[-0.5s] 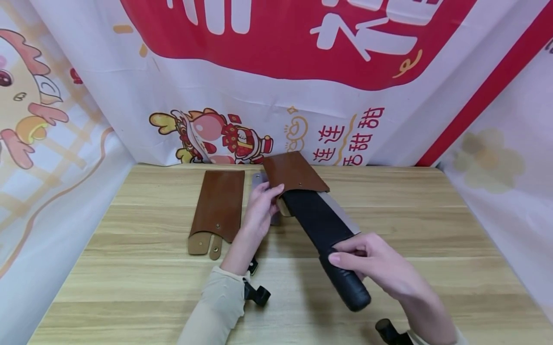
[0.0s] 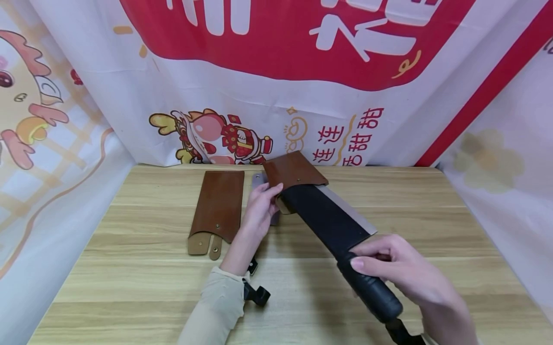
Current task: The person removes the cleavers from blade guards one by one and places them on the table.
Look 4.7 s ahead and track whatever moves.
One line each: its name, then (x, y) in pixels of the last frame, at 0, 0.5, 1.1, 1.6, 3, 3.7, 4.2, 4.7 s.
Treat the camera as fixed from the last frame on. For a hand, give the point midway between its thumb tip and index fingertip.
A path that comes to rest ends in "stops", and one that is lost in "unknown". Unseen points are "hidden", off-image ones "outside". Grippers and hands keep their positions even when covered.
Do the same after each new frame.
black cleaver: (340, 232) (350, 238) (383, 206) (384, 193) (372, 193) (363, 202) (357, 205) (356, 208)
brown leather blade guard: (292, 174) (280, 173) (298, 178) (308, 181) (320, 195) (316, 203) stops
left hand: (271, 183) (272, 181) (278, 181) (287, 182) (300, 196) (298, 202) (298, 204) (296, 207)
right hand: (353, 270) (364, 279) (379, 245) (379, 226) (362, 215) (353, 219) (348, 223) (347, 228)

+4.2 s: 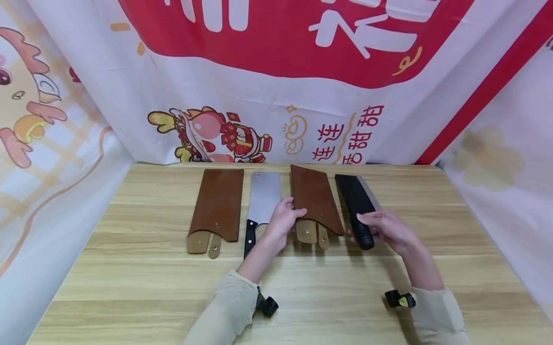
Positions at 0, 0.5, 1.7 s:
right hand: (348, 221) (346, 227) (350, 236)

